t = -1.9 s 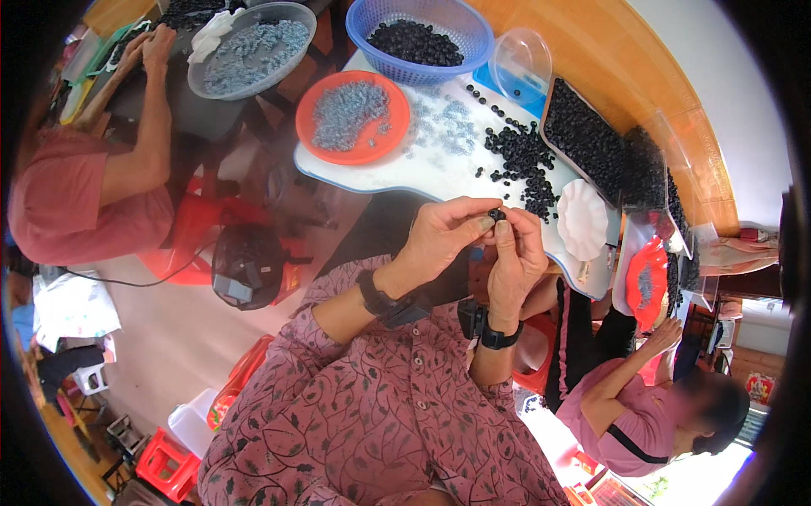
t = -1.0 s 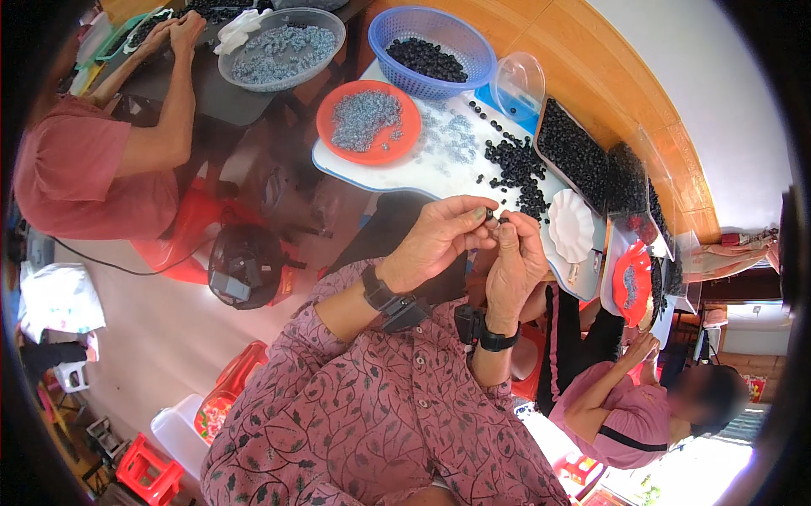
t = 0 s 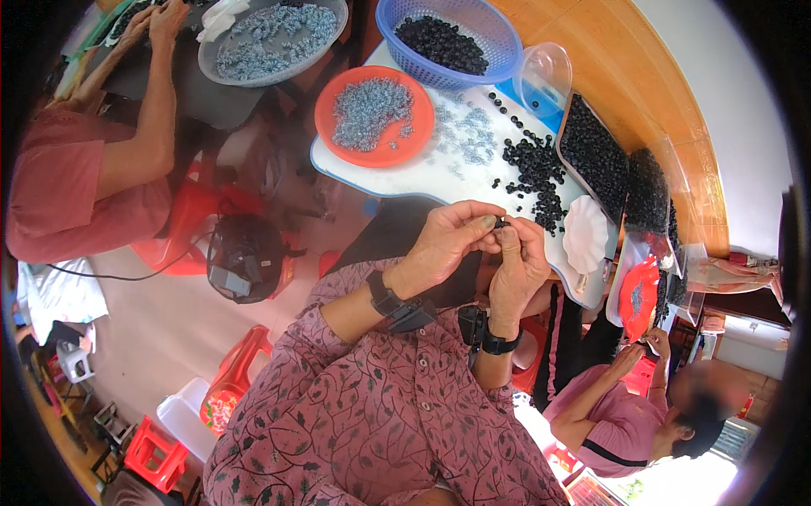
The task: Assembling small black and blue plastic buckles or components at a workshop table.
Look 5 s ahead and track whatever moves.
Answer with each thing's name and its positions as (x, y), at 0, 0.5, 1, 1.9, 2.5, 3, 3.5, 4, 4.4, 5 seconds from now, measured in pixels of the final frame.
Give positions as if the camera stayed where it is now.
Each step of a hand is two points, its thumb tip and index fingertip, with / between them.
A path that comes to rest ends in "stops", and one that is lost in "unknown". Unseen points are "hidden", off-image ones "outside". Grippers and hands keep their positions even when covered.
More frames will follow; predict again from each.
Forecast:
small round black plastic component: (499, 221) (495, 215) (489, 216) (478, 207) hidden hidden hidden hidden hidden hidden
left hand: (487, 218)/(502, 211) (485, 215)/(497, 206) (481, 216)/(489, 208) (470, 196)/(484, 198) (457, 53)/(468, 69) (493, 173)/(493, 170) (504, 196)/(506, 188) (516, 192)/(514, 186) (510, 192)/(509, 185) (496, 185)/(501, 180)
right hand: (506, 230)/(508, 221) (500, 222)/(504, 213) (488, 224)/(493, 215) (489, 224)/(492, 214) (490, 226)/(492, 219) (502, 229)/(505, 223) (519, 223)/(522, 216) stops

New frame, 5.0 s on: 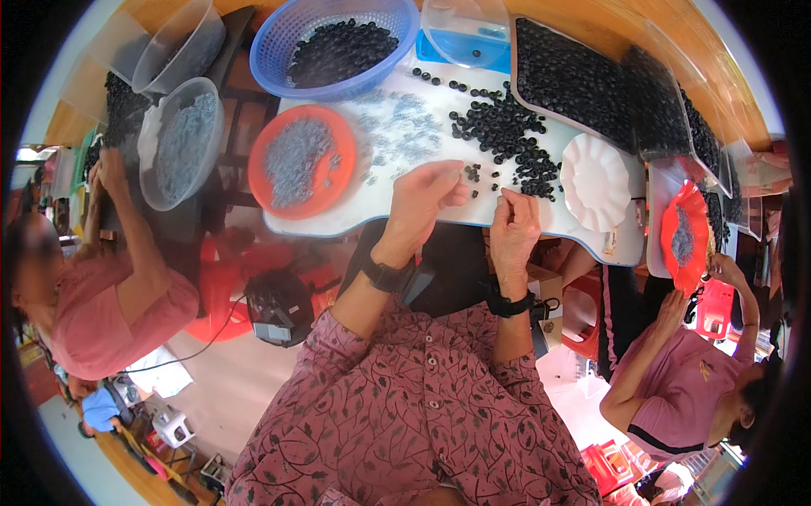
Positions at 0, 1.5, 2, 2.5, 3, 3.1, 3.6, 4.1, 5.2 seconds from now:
small round black plastic component: hidden (413, 219) (405, 216) (414, 221) (422, 227) (423, 228) (431, 224) (430, 225) (436, 230)
left hand: (452, 174)/(459, 163) (401, 221)/(413, 204) (393, 219)/(406, 203) (400, 222)/(412, 208) (411, 224)/(426, 216) (411, 224)/(426, 217) (421, 222)/(435, 216) (420, 222)/(434, 219) (426, 227)/(436, 219)
right hand: (506, 199)/(507, 191) (420, 188)/(420, 178) (432, 191)/(433, 185) (437, 223)/(437, 216) (434, 231)/(435, 226) (435, 231)/(436, 228) (437, 228)/(441, 224) (436, 228)/(435, 221) (446, 229)/(444, 227)

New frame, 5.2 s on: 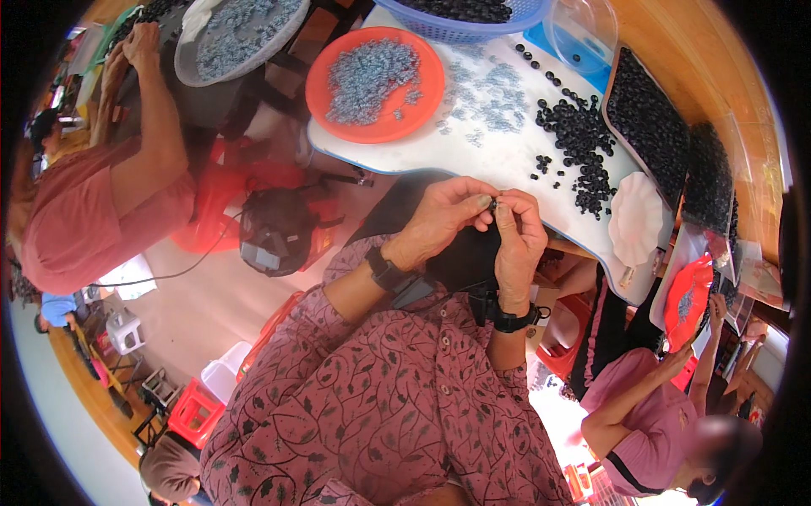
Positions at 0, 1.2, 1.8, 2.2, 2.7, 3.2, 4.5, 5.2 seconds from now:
small round black plastic component: (493, 204) (491, 203) (500, 199) (503, 205) (501, 209) (501, 205) (490, 195) (507, 216)
left hand: (484, 198)/(495, 194) (481, 197)/(495, 193) (489, 193)/(505, 189) (491, 200)/(506, 193) (489, 203)/(503, 194) (487, 208)/(496, 195) (478, 184)/(500, 176) (494, 207)/(509, 206)
right hand: (503, 206)/(501, 204) (526, 191)/(531, 185) (515, 211)/(519, 200) (507, 213)/(514, 202) (503, 215)/(511, 206) (495, 219)/(500, 211) (509, 219)/(513, 208) (513, 224)/(517, 216)

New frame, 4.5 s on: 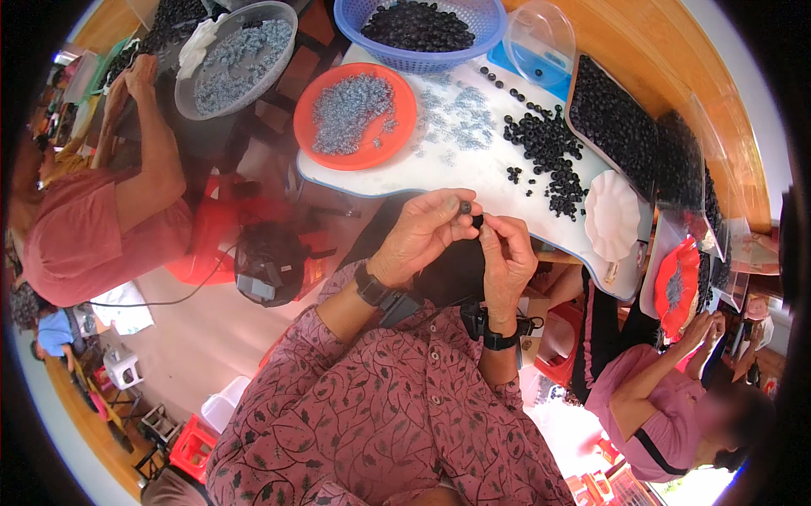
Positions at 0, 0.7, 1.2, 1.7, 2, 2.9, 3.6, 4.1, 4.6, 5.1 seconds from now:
small round black plastic component: (465, 207) (483, 226) (489, 228) (480, 213) hidden hidden hidden hidden hidden hidden
left hand: (453, 199)/(473, 190) (470, 218)/(484, 216) (478, 226)/(487, 219) (471, 205)/(479, 201) (442, 98)/(449, 97) (438, 167)/(441, 154) (446, 169)/(442, 161) (454, 170)/(451, 160) (450, 166)/(455, 157) (499, 210)/(496, 225)
right hand: (485, 228)/(488, 218) (490, 232)/(492, 225) (493, 233)/(494, 226) (495, 228)/(494, 225) (496, 228)/(495, 225) (486, 227)/(486, 224) (481, 228)/(482, 225) (479, 229)/(482, 225) (488, 228)/(491, 223) (505, 223)/(510, 215)

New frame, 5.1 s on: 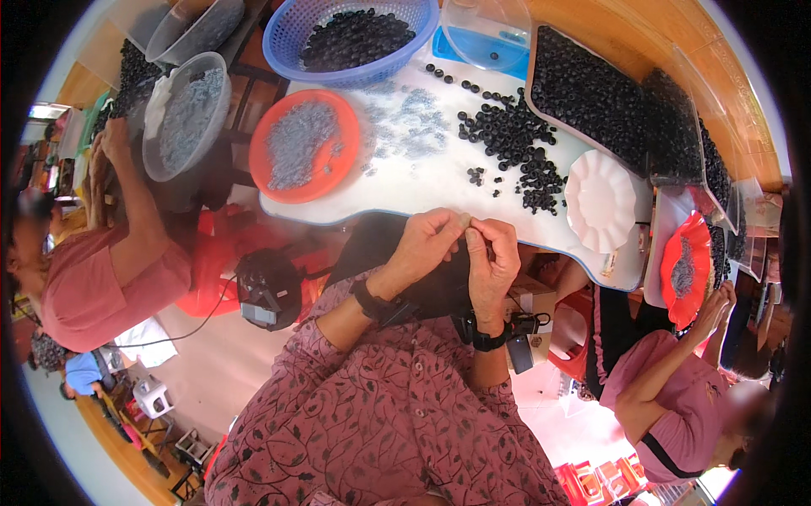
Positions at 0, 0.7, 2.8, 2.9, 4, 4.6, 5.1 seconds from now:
left hand: (464, 218)/(466, 232) (465, 173)/(470, 168) (450, 209)/(469, 201) (450, 209)/(468, 202) (448, 220)/(462, 215) (441, 213)/(459, 210) (447, 221)/(466, 217)
right hand: (472, 231)/(476, 221) (484, 225)/(488, 218) (475, 228)/(478, 222) (474, 228)/(477, 222) (487, 217)/(490, 211) (493, 203)/(500, 194) (480, 225)/(482, 209)

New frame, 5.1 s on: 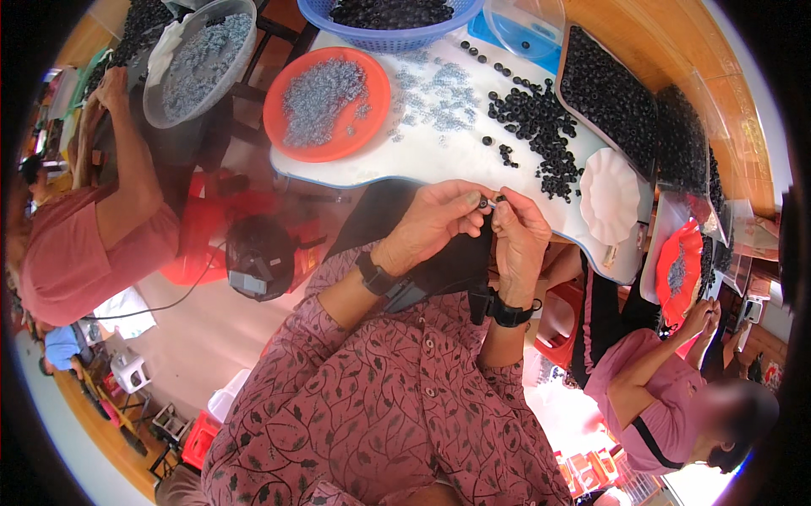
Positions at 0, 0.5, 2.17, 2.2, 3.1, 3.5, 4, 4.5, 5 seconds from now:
small round black plastic component: (483, 201) (486, 206) (476, 206) (476, 205) (476, 204) (466, 201) (464, 216) (456, 200) hidden
left hand: (474, 194)/(491, 193) (476, 198)/(493, 197) (469, 196)/(483, 194) (469, 196)/(482, 194) (463, 201)/(476, 193) (454, 194)/(481, 189) (450, 211)/(476, 201) (445, 187)/(470, 185) outside/(428, 14)
right hand: (502, 203)/(504, 187) (501, 206)/(502, 192) (483, 210)/(488, 202) (483, 211)/(488, 203) (485, 216)/(488, 202) (486, 217)/(489, 202) (477, 220)/(479, 208) stops

